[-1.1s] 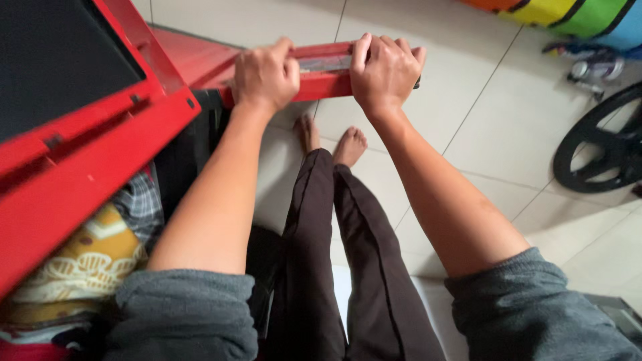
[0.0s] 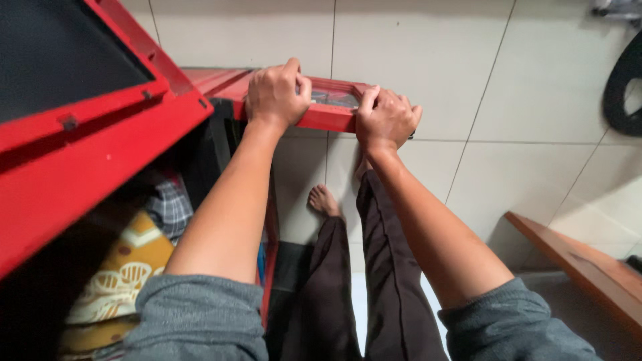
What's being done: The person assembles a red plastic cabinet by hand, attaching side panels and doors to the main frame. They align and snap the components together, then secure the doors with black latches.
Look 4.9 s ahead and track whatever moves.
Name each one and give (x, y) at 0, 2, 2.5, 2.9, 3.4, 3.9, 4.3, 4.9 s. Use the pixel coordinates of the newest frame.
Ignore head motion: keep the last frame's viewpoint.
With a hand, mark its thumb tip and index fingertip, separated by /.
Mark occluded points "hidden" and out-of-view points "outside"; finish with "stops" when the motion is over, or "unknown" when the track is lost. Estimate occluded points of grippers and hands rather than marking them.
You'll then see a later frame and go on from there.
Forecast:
red cabinet door with car picture panel: (329, 102) outside outside outside outside outside outside (317, 31)
left hand: (297, 76)/(294, 78) outside outside outside outside outside (260, 5)/(258, 13) (278, 32)/(275, 36)
right hand: (377, 87)/(372, 101) outside outside outside outside outside outside outside/(361, 8)

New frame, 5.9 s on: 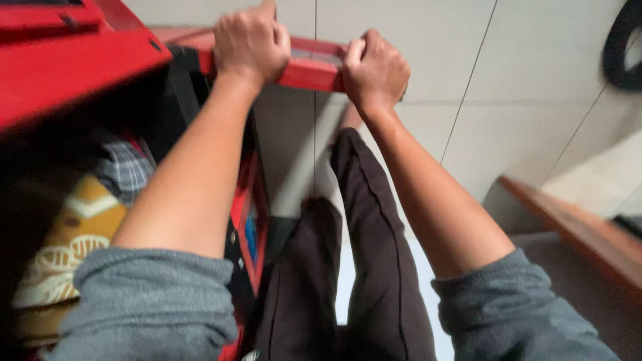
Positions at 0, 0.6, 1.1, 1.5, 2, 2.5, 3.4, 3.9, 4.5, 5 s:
red cabinet door with car picture panel: (311, 60) (316, 82) (301, 89) (289, 91) (325, 15) outside outside outside (295, 53) (287, 79)
left hand: (274, 21)/(269, 17) (282, 61)/(274, 58) (278, 82)/(270, 79) (275, 91)/(268, 86) (271, 17)/(267, 18) outside outside outside (273, 38)/(266, 40) (276, 60)/(271, 59)
right hand: (363, 40)/(362, 50) (354, 96)/(352, 103) (336, 125)/(331, 128) (326, 135)/(323, 137) (366, 22)/(366, 30) outside outside outside (358, 59)/(357, 68) (351, 98)/(348, 102)

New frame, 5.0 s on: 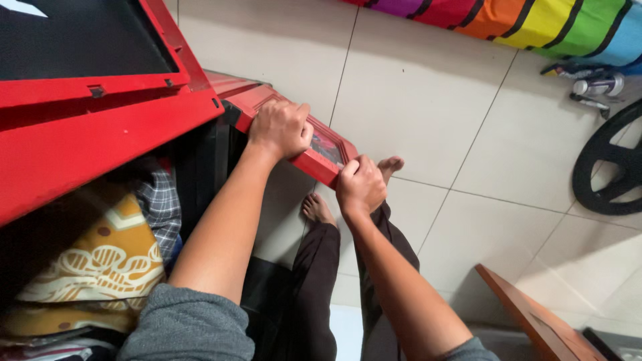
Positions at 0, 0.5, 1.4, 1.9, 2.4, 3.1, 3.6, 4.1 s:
red cabinet door with car picture panel: (313, 140) (292, 158) (248, 176) (247, 185) (247, 185) (251, 174) (246, 160) (240, 155)
left hand: (304, 121)/(300, 120) (308, 149)/(303, 141) (238, 206)/(208, 179) (237, 204)/(210, 182) (236, 204)/(213, 182) (238, 202)/(216, 176) (236, 198)/(215, 174) (238, 192)/(217, 168)
right hand: (358, 163)/(355, 166) (346, 181)/(344, 182) (249, 208)/(245, 207) (291, 205)/(292, 204) (286, 204)/(284, 203) (257, 200)/(251, 203) (258, 192)/(252, 193) (245, 191)/(252, 195)

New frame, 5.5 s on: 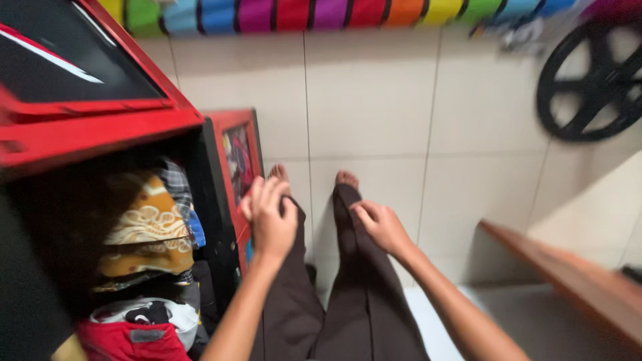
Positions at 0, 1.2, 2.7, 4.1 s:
right hand: (356, 207)/(352, 207) outside outside outside

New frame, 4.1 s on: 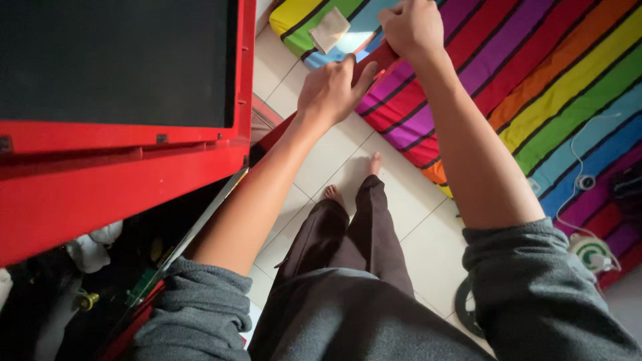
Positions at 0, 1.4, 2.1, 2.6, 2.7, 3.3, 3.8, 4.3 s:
red cabinet door with black panel: (356, 80) (352, 149) (350, 170) (353, 180) (355, 182) (349, 198) (344, 212) (336, 218)
left hand: (375, 64)/(351, 71) (395, 134)/(369, 132) (398, 161)/(369, 153) (397, 174)/(368, 163) (397, 176)/(367, 167) (394, 199)/(362, 183) (385, 204)/(364, 192) (355, 197)/(360, 195)
right hand: (387, 11)/(387, 26) (428, 97)/(425, 114) (431, 130)/(426, 140) (432, 147)/(428, 158) (432, 152)/(426, 159) (428, 178)/(424, 186) (419, 202)/(416, 209) (409, 221)/(402, 223)

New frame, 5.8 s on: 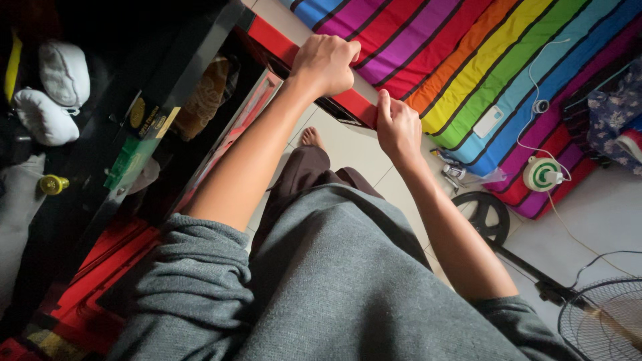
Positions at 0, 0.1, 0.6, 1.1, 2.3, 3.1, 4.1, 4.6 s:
red cabinet door with black panel: (321, 80) (320, 81) (313, 91) (303, 102) (309, 96) (304, 94) (273, 107) (250, 110)
left hand: (339, 65)/(348, 60) (339, 65)/(349, 62) (333, 75)/(343, 69) (326, 87)/(335, 82) (336, 78)/(347, 73) (207, 53)/(183, 2) (195, 51)/(170, 8) (180, 49)/(160, 4)
right hand: (383, 91)/(383, 115) (381, 93)/(381, 117) (371, 109)/(370, 129) (361, 128)/(356, 143) (372, 123)/(371, 135) (368, 129)/(356, 142) (312, 151)/(307, 165) (283, 162)/(278, 176)

